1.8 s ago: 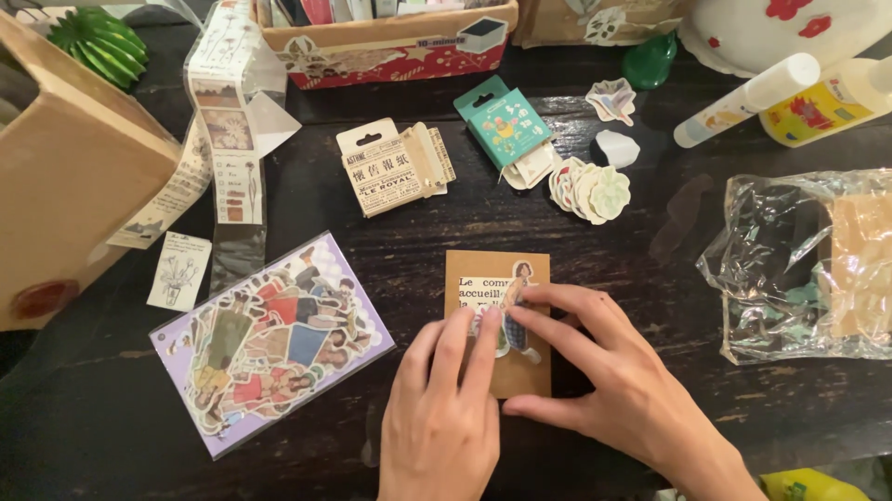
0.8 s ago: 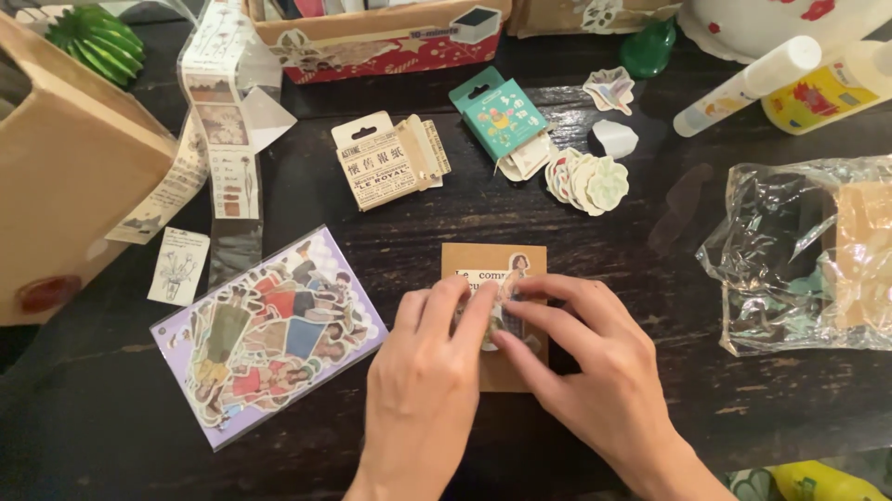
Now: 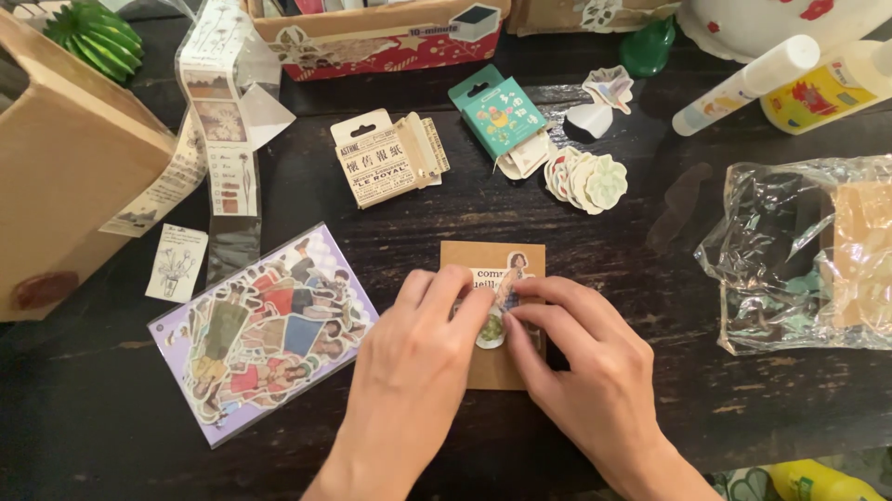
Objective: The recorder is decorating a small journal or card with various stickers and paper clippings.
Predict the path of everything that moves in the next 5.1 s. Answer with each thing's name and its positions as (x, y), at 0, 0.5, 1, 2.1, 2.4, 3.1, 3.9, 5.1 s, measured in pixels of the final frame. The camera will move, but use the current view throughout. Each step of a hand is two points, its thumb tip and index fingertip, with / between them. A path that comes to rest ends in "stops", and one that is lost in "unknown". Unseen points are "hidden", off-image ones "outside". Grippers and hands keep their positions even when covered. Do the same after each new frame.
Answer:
left hand: (465, 335)/(485, 293) (472, 324)/(488, 286) (486, 299)/(483, 280) (468, 326)/(494, 286) (460, 357)/(475, 295) (455, 363)/(469, 301) (458, 362)/(473, 295) (476, 371)/(480, 302)
right hand: (515, 321)/(522, 311) (509, 322)/(516, 306) (510, 318)/(517, 305) (494, 343)/(503, 308) (497, 353)/(498, 317) (506, 370)/(489, 306) (513, 386)/(501, 332) (522, 400)/(499, 378)

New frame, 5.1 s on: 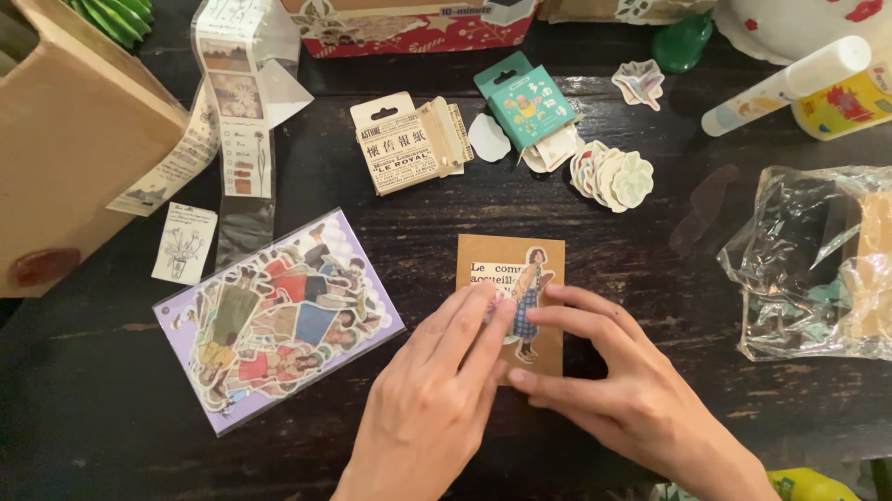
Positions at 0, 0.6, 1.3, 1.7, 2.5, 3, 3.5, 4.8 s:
left hand: (492, 371)/(501, 301) (504, 383)/(495, 318) (501, 387)/(494, 321) (503, 392)/(514, 330) (513, 404)/(526, 353) (514, 412)/(530, 365) (517, 410)/(531, 362) (519, 401)/(531, 331)
right hand: (538, 403)/(516, 380) (526, 346)/(535, 325) (527, 356)/(542, 334) (536, 364)/(549, 336) (526, 326)/(556, 299) (536, 277)/(584, 271) (544, 290)/(590, 257) (570, 370)/(554, 305)

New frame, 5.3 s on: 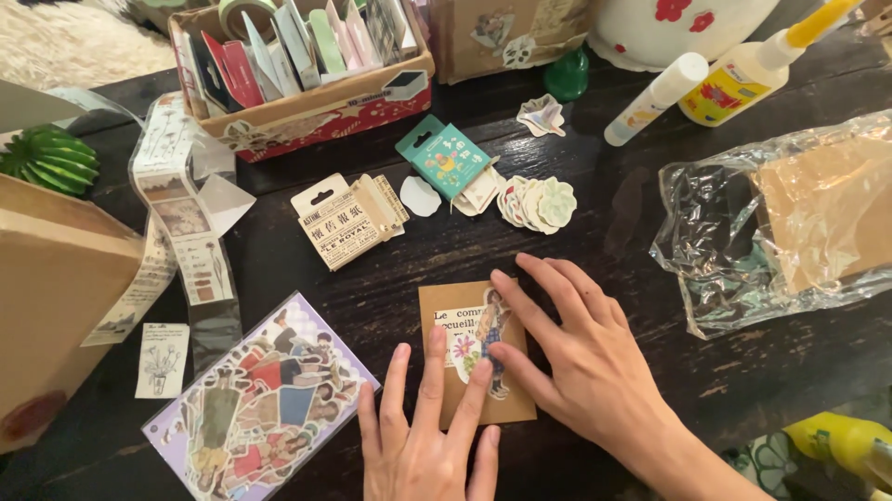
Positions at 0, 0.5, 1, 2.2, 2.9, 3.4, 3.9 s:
brown kraft card: (477, 354) (477, 354) (477, 354) (477, 354) (489, 329) (426, 355) (430, 364)
pink and green flower sticker: (467, 355) (467, 355) (467, 355) (467, 355) (490, 338) (419, 362) (421, 369)
left hand: (492, 433)/(487, 367) (491, 428)/(419, 346) (475, 422)/(412, 351) (484, 397)/(455, 336) (287, 404)/(272, 392) outside outside
right hand: (497, 352)/(500, 276) (507, 386)/(489, 323) (523, 444)/(490, 405) (494, 372)/(467, 323) (483, 310)/(460, 290) (429, 348)/(409, 327) (450, 355)/(426, 337)

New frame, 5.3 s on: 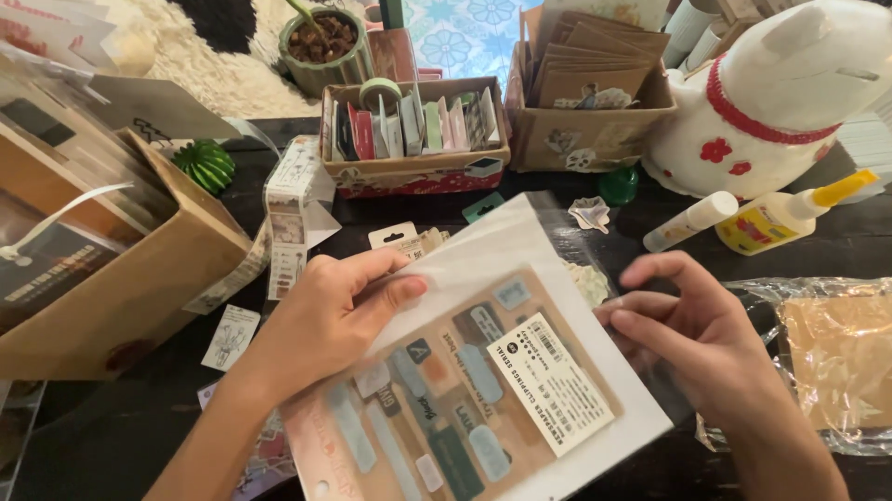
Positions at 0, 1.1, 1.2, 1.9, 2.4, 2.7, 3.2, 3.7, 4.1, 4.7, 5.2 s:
large white pack of word stickers: (481, 369) (457, 412) (456, 406) (468, 413) (466, 289) (477, 307) (493, 259) (553, 361) (511, 348) (511, 345) (489, 370)
tan sticker pack with pink header: (446, 404) (430, 441) (429, 435) hidden hidden hidden hidden (528, 406) (489, 382) (496, 374) (472, 403)
left hand: (418, 285)/(414, 286) (426, 304)/(426, 305) (422, 299)/(424, 303) (483, 373)/(488, 398) (449, 327)/(482, 361) (429, 292)/(477, 326) (417, 276)/(485, 305) (427, 350)/(450, 267) (423, 326)/(442, 252) (413, 316)/(429, 249) (403, 346)/(431, 282)
right hand: (630, 318)/(624, 286) (612, 404)/(590, 387) (633, 422)/(602, 399) (745, 362)/(708, 346) (665, 252)/(654, 238) (652, 257)/(638, 238) (674, 246)/(673, 233) (726, 292)/(699, 271) (626, 283)/(632, 241) (639, 262)/(641, 249) (596, 351)/(609, 286)

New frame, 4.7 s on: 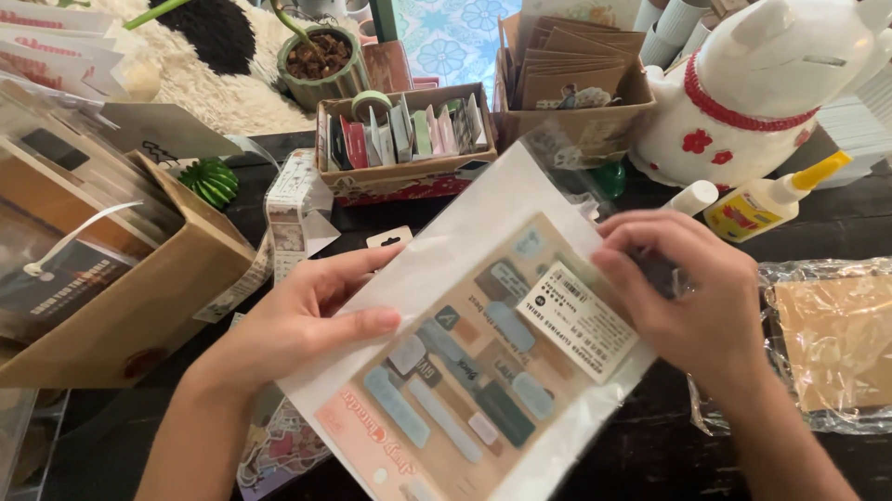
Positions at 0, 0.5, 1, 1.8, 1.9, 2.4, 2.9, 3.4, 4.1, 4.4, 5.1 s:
brown kraft card: (493, 423) (493, 423) (493, 423) (493, 423) (493, 423) (493, 423) (493, 423) (493, 423) (430, 396) (432, 398) (438, 403)
pink and green flower sticker: hidden hidden hidden (493, 398) (493, 398) hidden hidden hidden (459, 402) (458, 404) (458, 417)
large white pack of word stickers: (481, 338) (463, 364) (441, 362) (159, 463) (166, 468) (177, 496) stops
tan sticker pack with pink header: (467, 366) (446, 394) (492, 402) (553, 276) (542, 282) (504, 364) (502, 390) (436, 288) (384, 393) stops
clear sheet of label stickers: hidden hidden hidden (567, 273) (556, 279) (514, 357) (507, 380) (447, 297) (383, 403) stops
left hand: (395, 317)/(413, 254) (386, 345)/(415, 285) (355, 388)/(400, 288) outside/(109, 484) outside/(69, 473) (290, 413)/(246, 364) (469, 391)/(466, 350) (340, 302)/(325, 245) outside/(374, 382) outside/(376, 386) (389, 500)/(380, 388)
right hand: (608, 258)/(609, 245) (572, 345)/(585, 282) (586, 316)/(580, 292) (667, 209)/(653, 187) (649, 216)/(635, 196) (569, 265)/(563, 264) (559, 290)/(544, 299) (528, 345)/(524, 310) (481, 436)/(433, 374) (487, 443)/(434, 370) (474, 463)/(430, 412)

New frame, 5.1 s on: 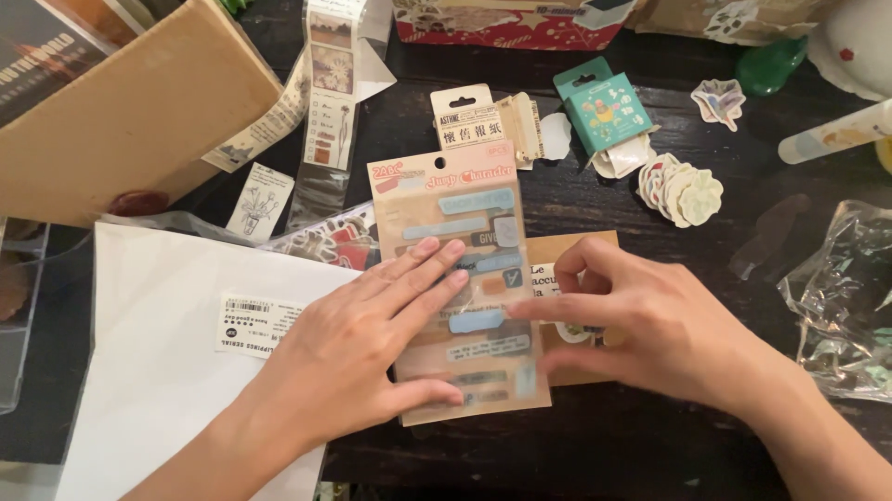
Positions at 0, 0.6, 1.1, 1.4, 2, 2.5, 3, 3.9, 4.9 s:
brown kraft card: (571, 310) (606, 315) stops
tan sticker pack with pink header: (460, 284) (462, 288) (460, 306) (472, 299) (486, 297) (493, 284) (507, 278) (512, 320) (512, 320)
clear sheet of label stickers: (463, 298) (465, 300) (462, 315) (477, 307) (491, 300) (495, 278) (517, 256) (546, 278) (507, 339)
left hand: (458, 398)/(459, 272) (439, 342)/(450, 301) (423, 320)/(472, 281) (460, 400)/(465, 279) (479, 351)/(489, 256) (464, 239)/(356, 124) (464, 181)/(429, 145) (425, 152)/(415, 125) (454, 304)/(480, 253)
right hand: (555, 373)/(513, 310) (642, 327)/(633, 297) (523, 386)/(529, 331) (540, 386)/(545, 347) (539, 405)/(570, 328) (546, 386)/(579, 312) (608, 359)/(623, 313) (685, 407)/(659, 379) (623, 397)/(613, 341)

